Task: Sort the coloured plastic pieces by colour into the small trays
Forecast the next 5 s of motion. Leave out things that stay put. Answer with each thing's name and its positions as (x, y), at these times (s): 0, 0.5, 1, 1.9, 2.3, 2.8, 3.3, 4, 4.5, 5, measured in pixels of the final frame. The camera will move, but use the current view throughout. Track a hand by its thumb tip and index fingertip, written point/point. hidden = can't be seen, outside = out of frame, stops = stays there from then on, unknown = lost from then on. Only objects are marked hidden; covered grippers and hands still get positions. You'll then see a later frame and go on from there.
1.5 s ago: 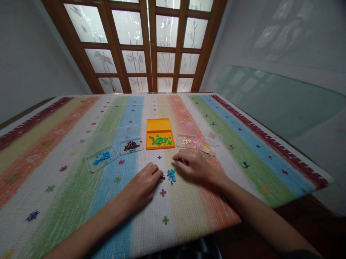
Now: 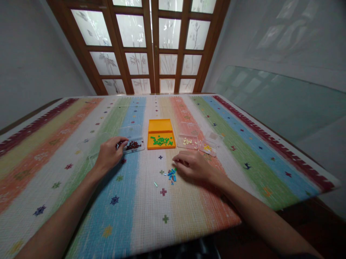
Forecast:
small bunch of blue plastic pieces: (171, 174) (171, 174) (171, 174) (171, 174) (171, 174) (171, 174) (171, 174) (170, 178) (170, 180) (170, 184)
left hand: (126, 142)/(129, 143) (128, 142)/(132, 140) (159, 183)/(163, 175) (159, 169)/(164, 160) (168, 185)/(174, 175) (164, 181)/(169, 177) (163, 180)/(166, 181) (167, 183)/(173, 180) (171, 183)/(173, 180) (169, 187)/(174, 186)
right hand: (176, 163)/(174, 166) (176, 163)/(174, 165) (177, 166)/(174, 169) (177, 165)/(171, 166) (182, 172)/(174, 176) (179, 172)/(173, 172) (184, 171)/(175, 173) (183, 168)/(176, 170) stops

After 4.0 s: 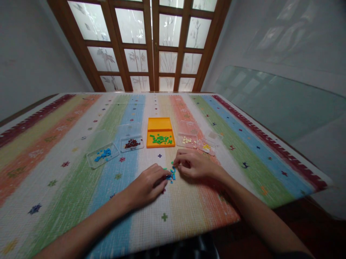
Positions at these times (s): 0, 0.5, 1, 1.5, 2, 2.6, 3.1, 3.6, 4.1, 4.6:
small bunch of blue plastic pieces: (169, 176) (169, 179) (169, 183) (168, 184) hidden hidden (98, 141) (101, 147) (101, 152) hidden
left hand: (166, 181)/(172, 179) (170, 181)/(172, 178) (168, 186)/(173, 184) (168, 190)/(172, 186) (164, 187)/(170, 187) (148, 170)/(155, 172) (101, 143)/(98, 141) (106, 147)/(100, 146) (106, 147)/(101, 146) (102, 134)/(99, 146)

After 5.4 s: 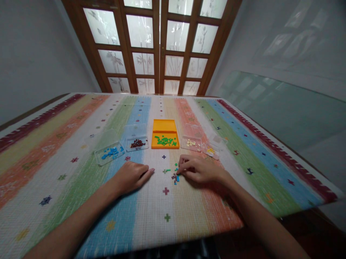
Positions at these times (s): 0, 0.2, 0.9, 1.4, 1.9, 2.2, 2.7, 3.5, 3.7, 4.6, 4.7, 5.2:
left hand: (154, 171)/(144, 181) (153, 171)/(143, 179) (153, 171)/(143, 179) (168, 187)/(172, 185) (161, 177)/(164, 176) (165, 178)/(170, 177) (166, 184)/(180, 180) (164, 182)/(179, 182) (165, 182)/(176, 184) (169, 182)/(170, 185) (169, 182)/(169, 185) (161, 179)/(165, 186)
right hand: (185, 173)/(177, 179) (185, 170)/(180, 171) (181, 174)/(177, 175) (180, 180)/(176, 178) (175, 178)/(171, 179) (181, 166)/(176, 168) (182, 162)/(179, 165) stops

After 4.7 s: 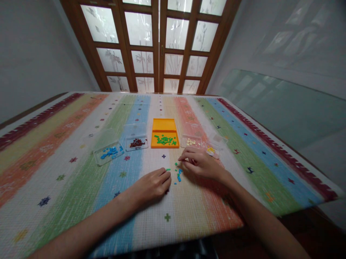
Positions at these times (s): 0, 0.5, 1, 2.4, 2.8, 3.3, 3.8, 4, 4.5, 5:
left hand: (169, 181)/(169, 185) (161, 178)/(164, 185) (159, 178)/(163, 185) (140, 140)/(140, 140) (138, 139)/(138, 138) (137, 140)/(138, 138) (158, 165)/(163, 158) (169, 174)/(170, 164) (179, 173)/(178, 168) (171, 170)/(176, 163)

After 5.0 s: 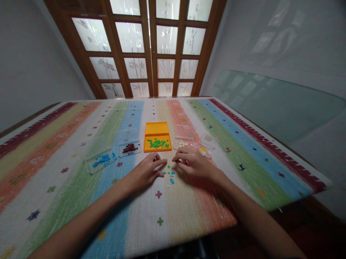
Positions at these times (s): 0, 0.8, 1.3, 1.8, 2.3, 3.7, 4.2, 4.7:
small bunch of green plastic pieces: (164, 173) (171, 171) (147, 165) (121, 158) (94, 151) (104, 155) (105, 159) (107, 157)
left hand: (164, 173)/(169, 165) (170, 175)/(170, 180) (163, 177)/(165, 181) (136, 159)/(141, 161) (98, 149)/(93, 148) (98, 156)/(101, 152) (97, 153)/(99, 150) (109, 157)/(112, 152)

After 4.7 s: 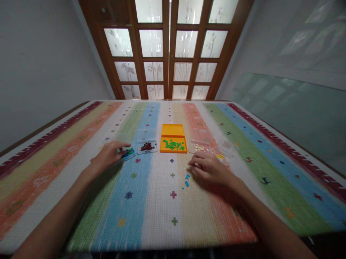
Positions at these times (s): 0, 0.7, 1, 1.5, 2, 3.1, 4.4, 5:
small bunch of green plastic pieces: (127, 152) (128, 151) (129, 150) (141, 167) (141, 167) (141, 167) (143, 166) hidden
left hand: (129, 152)/(131, 148) (129, 153)/(130, 152) (128, 152)/(128, 150) (135, 158)/(136, 158) (130, 152)/(131, 150) (127, 152)/(130, 148) (139, 167)/(144, 166) (139, 170)/(151, 171)

